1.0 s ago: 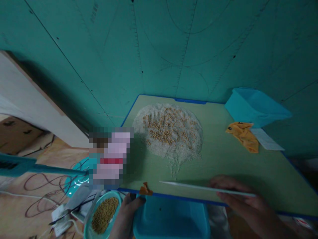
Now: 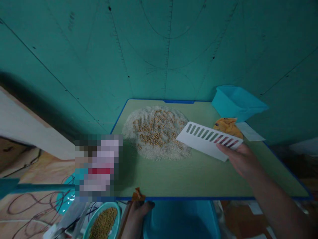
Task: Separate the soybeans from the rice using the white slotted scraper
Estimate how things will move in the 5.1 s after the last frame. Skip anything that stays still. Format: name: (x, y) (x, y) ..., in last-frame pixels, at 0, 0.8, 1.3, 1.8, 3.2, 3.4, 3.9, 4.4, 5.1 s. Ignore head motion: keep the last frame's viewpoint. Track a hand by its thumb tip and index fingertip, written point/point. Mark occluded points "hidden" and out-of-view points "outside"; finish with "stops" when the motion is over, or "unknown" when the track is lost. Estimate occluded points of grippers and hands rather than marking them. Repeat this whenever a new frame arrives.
white slotted scraper: (209, 140) (204, 156) (203, 160) (200, 159) (198, 169) (198, 169) (197, 171) (197, 180) (199, 192)
left hand: (153, 201)/(148, 197) (154, 201)/(152, 192) (152, 201)/(152, 190) (152, 201)/(149, 190) (150, 201)/(148, 190) (151, 201)/(149, 189) (150, 201)/(147, 192) (149, 203)/(147, 189) (149, 203)/(147, 196)
right hand: (217, 143)/(213, 140) (212, 157)/(209, 156) (210, 162)/(207, 162) (208, 163)/(204, 161) (207, 171)/(203, 171) (207, 170)/(203, 171) (206, 173)/(202, 174) (208, 181)/(202, 182) (210, 191)/(203, 190)

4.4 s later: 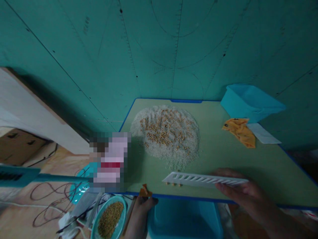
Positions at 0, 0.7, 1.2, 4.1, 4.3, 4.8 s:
white slotted scraper: (205, 180) (207, 192) (216, 183) (203, 153) (202, 153) (206, 157)
left hand: (156, 199)/(153, 185) (156, 199)/(153, 192) (157, 197)/(150, 190) (153, 189)/(157, 188) (156, 192)/(158, 193) (154, 192)/(156, 188)
right hand: (216, 181)/(210, 182) (218, 192)/(211, 191) (227, 185)/(220, 183) (214, 145)/(212, 142) (214, 146)/(212, 142) (221, 148)/(217, 145)

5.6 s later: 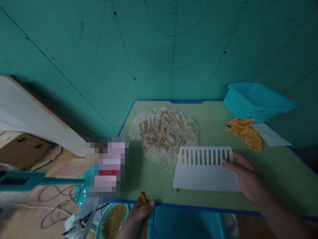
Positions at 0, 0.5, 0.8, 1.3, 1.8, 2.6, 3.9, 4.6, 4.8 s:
white slotted scraper: (207, 169) (210, 183) (223, 169) (201, 180) (219, 179) (215, 153) (195, 136) (191, 144) (191, 146)
left hand: (153, 201)/(156, 196) (155, 202)/(159, 193) (155, 202)/(158, 195) (155, 201)/(158, 189) (155, 200)/(159, 190) (156, 199)/(159, 192) (155, 202)/(160, 193) (154, 203)/(158, 186) (155, 203)/(159, 186)
right hand: (221, 158)/(218, 154) (224, 168)/(220, 164) (241, 166)/(238, 157) (221, 185)/(217, 178) (238, 183)/(233, 173) (229, 156)/(228, 149) (207, 137)/(206, 131) (203, 143)/(202, 139) (203, 145)/(201, 140)

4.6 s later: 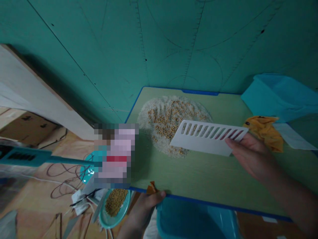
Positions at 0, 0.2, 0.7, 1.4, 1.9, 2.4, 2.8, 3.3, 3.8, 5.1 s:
white slotted scraper: (209, 137) (208, 139) (199, 143) (194, 152) (194, 158) (195, 162) (188, 163) (185, 164) (184, 163) (200, 180)
left hand: (165, 193)/(168, 176) (165, 192)/(168, 176) (165, 192)/(166, 179) (166, 192)/(166, 178) (166, 192)/(167, 178) (165, 193)/(168, 181) (165, 193)/(167, 179) (166, 193)/(169, 178) (164, 193)/(167, 179) (155, 187)/(161, 178)
right hand: (225, 137)/(222, 133) (226, 139)/(221, 134) (215, 143)/(213, 136) (213, 149)/(208, 145) (214, 153)/(208, 151) (216, 157)/(209, 154) (209, 157)/(203, 155) (203, 153)/(199, 152) (202, 152)/(197, 150) (222, 173)/(215, 171)

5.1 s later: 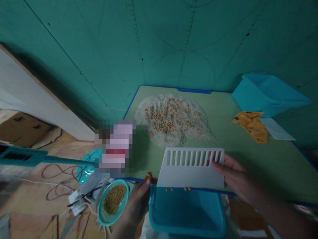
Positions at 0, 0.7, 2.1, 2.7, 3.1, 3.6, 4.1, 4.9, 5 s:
white slotted scraper: (192, 168) (244, 127) (215, 129) (221, 141) (232, 152) (228, 161) (223, 171) (206, 154) (201, 153)
right hand: (211, 160)/(206, 160) (258, 131)/(264, 120) (230, 130)/(230, 124) (238, 141)/(237, 134) (248, 151)/(246, 143) (249, 159)/(243, 151) (243, 167)/(237, 161) (226, 152)/(220, 146) (220, 150)/(214, 144)

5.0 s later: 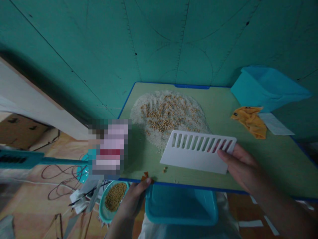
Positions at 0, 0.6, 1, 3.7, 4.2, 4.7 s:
white slotted scraper: (198, 152) (198, 170) (215, 172) (215, 130) (211, 135) (207, 137)
right hand: (217, 149)/(212, 143) (218, 165)/(212, 161) (235, 167)/(228, 162) (232, 125)/(231, 121) (228, 126)/(227, 123) (224, 129)/(222, 125)

